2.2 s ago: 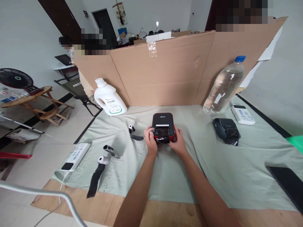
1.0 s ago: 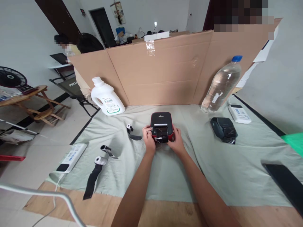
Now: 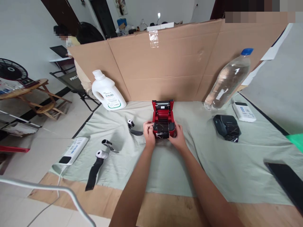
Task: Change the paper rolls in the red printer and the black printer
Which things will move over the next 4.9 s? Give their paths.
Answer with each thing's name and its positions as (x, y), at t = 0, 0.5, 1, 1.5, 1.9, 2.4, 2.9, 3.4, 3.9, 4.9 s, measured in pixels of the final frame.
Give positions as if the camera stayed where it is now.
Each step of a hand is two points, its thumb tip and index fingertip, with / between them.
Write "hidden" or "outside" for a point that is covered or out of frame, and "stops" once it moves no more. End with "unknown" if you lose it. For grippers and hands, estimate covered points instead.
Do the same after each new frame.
red printer with black lid: (163, 122) (162, 121) (160, 121) (162, 119) (160, 119) (160, 120) (158, 119) (155, 119) stops
thick white-sided roll of black paper: (102, 154) (102, 154) (102, 154) (102, 154) (102, 154) (102, 153) (123, 128) (139, 119) (151, 119) (151, 120)
slim black paper roll with white core: (163, 120) (162, 119) (163, 116) (115, 118) (115, 129) stops
right hand: (166, 134)/(173, 119) (164, 118)/(162, 119) (160, 119)/(163, 115) (106, 119)/(113, 118) (101, 130)/(107, 126) (104, 152)/(100, 157) (125, 131)/(123, 125) (140, 121)/(140, 116) (149, 120)/(146, 117) (150, 121)/(147, 117)

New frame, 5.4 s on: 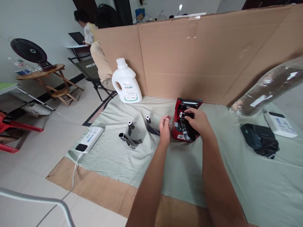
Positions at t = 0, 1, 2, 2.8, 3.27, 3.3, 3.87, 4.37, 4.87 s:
red printer with black lid: (185, 121) (190, 124) (191, 126) (190, 126) (189, 126) (189, 125) (187, 126) stops
small black paper roll with white core: (148, 119) (148, 119) (148, 119) (148, 119) (148, 119) (148, 119) (148, 119) (104, 142) hidden
left hand: (168, 116)/(170, 117) (184, 136)/(189, 134) (186, 132)/(178, 120) (180, 130)/(179, 121) (179, 130)/(180, 122) (179, 130)/(179, 121) (147, 121)/(149, 116) (102, 145)/(103, 139) (121, 132)/(116, 125)
right hand: (187, 117)/(184, 113) (200, 105)/(199, 103) (195, 123)/(194, 114) (194, 121)/(193, 117) (199, 118)/(196, 116) stops

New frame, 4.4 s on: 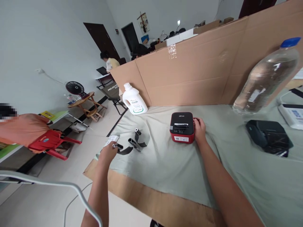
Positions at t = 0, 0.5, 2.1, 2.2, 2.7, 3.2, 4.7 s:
red printer with black lid: (182, 127) (182, 128) (137, 119) stops
small black printer: (269, 137) (269, 137) (269, 137) (269, 137) (231, 128) (202, 121) (183, 133)
small black paper roll with white core: (117, 146) hidden (120, 152) stops
left hand: (116, 148)/(117, 144) (128, 137)/(125, 132) (123, 117)/(122, 114) (123, 120)/(121, 117) (183, 170)/(186, 157) (177, 141)/(179, 135) (171, 140)/(175, 128)
right hand: (195, 119)/(193, 119) (195, 120)/(193, 119) (150, 125)/(155, 117) (167, 128)/(172, 119) unknown

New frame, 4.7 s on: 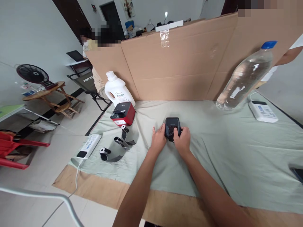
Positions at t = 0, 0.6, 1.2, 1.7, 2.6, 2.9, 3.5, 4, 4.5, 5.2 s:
black paper roll with crinkled tail: hidden hidden hidden hidden (173, 123) (173, 123) (172, 121) (141, 137) (131, 159) (132, 157)
left hand: (162, 135)/(166, 123) (162, 135)/(166, 123) (162, 135)/(166, 123) (162, 134)/(165, 122) (164, 125)/(164, 113) (165, 119)/(167, 110) (172, 124)/(173, 122) (145, 138)/(141, 139) (136, 159)/(131, 161) (128, 127)/(127, 124)

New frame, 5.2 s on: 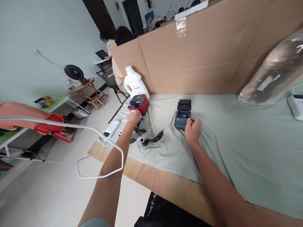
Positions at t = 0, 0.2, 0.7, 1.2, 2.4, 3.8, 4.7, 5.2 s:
small black printer: (183, 115) (183, 114) (182, 116) (182, 118) (181, 122) (268, 127) (265, 126) (265, 126)
slim black paper roll with white core: (140, 115) (155, 114) (184, 113) (183, 114) hidden hidden hidden hidden
left hand: (142, 116)/(141, 114) (157, 115)/(155, 109) (183, 128)/(174, 116) (180, 128)/(177, 123) (183, 130)/(183, 127) (193, 140)/(197, 134) (136, 113)/(132, 110) unknown
right hand: (190, 120)/(190, 120) (182, 117)/(182, 116) (185, 114)/(182, 110) (186, 114)/(182, 111) (185, 115)/(185, 110) (255, 124)/(280, 115) (168, 120)/(168, 118) (144, 113)/(146, 105)

